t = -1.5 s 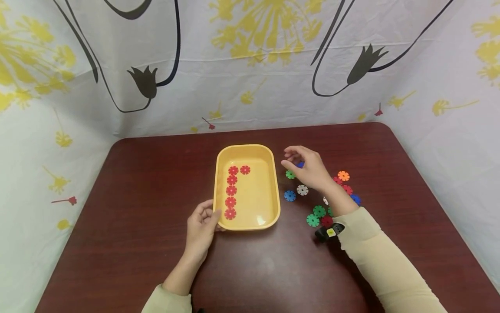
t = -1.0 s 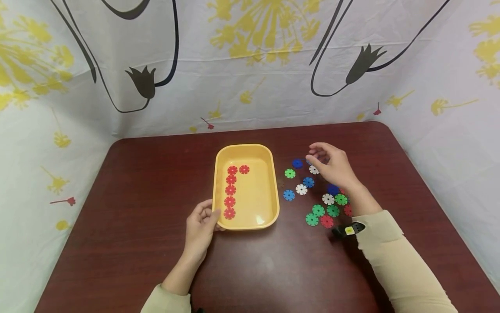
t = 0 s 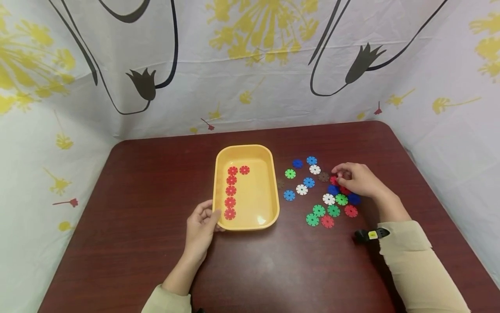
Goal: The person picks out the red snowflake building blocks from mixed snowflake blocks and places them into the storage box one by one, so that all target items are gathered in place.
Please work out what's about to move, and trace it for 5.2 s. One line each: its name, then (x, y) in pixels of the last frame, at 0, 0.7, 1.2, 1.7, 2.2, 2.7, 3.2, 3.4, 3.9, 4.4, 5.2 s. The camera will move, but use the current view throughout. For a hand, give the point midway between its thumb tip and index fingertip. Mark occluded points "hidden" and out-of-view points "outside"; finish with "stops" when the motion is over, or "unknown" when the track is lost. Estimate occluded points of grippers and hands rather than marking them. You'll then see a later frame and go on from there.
red snowflake block: (334, 181) (335, 178) (335, 177) (334, 171) (317, 161) (293, 161) (273, 162) (267, 162) (250, 162) (240, 173) (243, 179)
right hand: (340, 177) (339, 180) (339, 178) (337, 173) (320, 163) (297, 163) (276, 164) (270, 164) (252, 164) (243, 174) (249, 160)

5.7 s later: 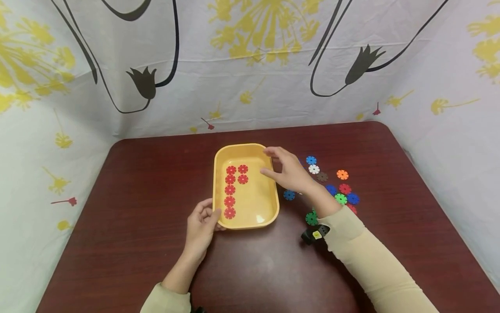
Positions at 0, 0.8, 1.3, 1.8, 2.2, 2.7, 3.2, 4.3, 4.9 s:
red snowflake block: (345, 189) (345, 189) (345, 189) (345, 189) (345, 189) (343, 187) (344, 184) (326, 174) (303, 171)
right hand: (267, 161) (295, 161) (315, 162) (336, 165) (348, 180) (349, 187) (350, 186) (328, 175) (305, 174)

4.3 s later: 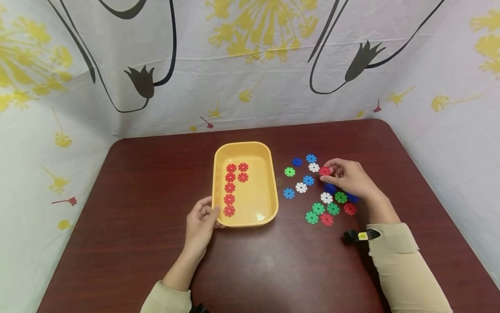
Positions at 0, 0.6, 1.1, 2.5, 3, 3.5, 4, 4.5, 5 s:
red snowflake block: (325, 172) (302, 169) (283, 166) (241, 180) (243, 187) stops
right hand: (327, 174) (305, 172) (286, 170) (243, 184) (244, 182) (276, 160) (304, 170) (325, 203) (337, 218)

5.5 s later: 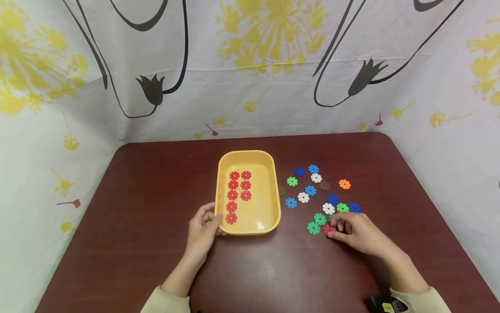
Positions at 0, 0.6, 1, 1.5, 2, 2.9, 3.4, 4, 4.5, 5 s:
red snowflake block: (330, 230) (330, 228) (329, 226) (331, 227) (330, 223) (282, 188) (259, 190) (244, 198) stops
right hand: (334, 233) (333, 230) (332, 228) (333, 228) (329, 225) (282, 193) (260, 193) (245, 202) (246, 204) (249, 191)

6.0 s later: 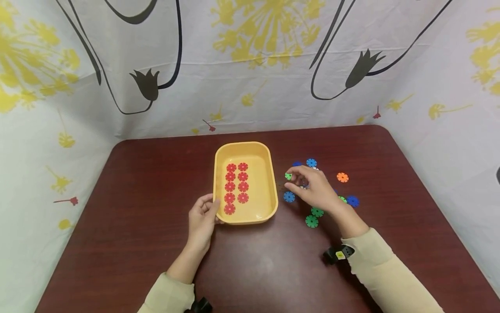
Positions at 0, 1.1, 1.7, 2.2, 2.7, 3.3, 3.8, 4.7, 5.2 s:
red snowflake block: (349, 212) (349, 212) (349, 212) (349, 212) (350, 210) (354, 211) (352, 212) (298, 191) (268, 191)
right hand: (290, 180) (326, 190) (340, 200) (350, 212) (351, 211) (355, 213) (351, 214) (298, 194) (268, 193)

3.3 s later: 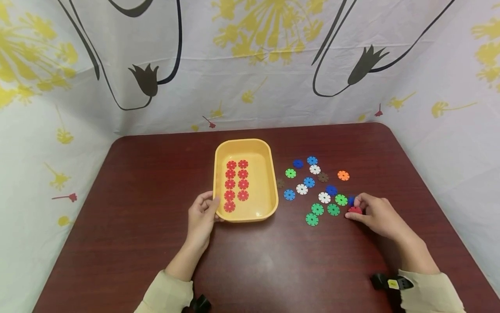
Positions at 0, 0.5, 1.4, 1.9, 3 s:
red snowflake block: (355, 210) (353, 211) (299, 189) (268, 190) (242, 206)
right hand: (356, 212) (352, 213) (299, 192) (268, 191) (243, 205)

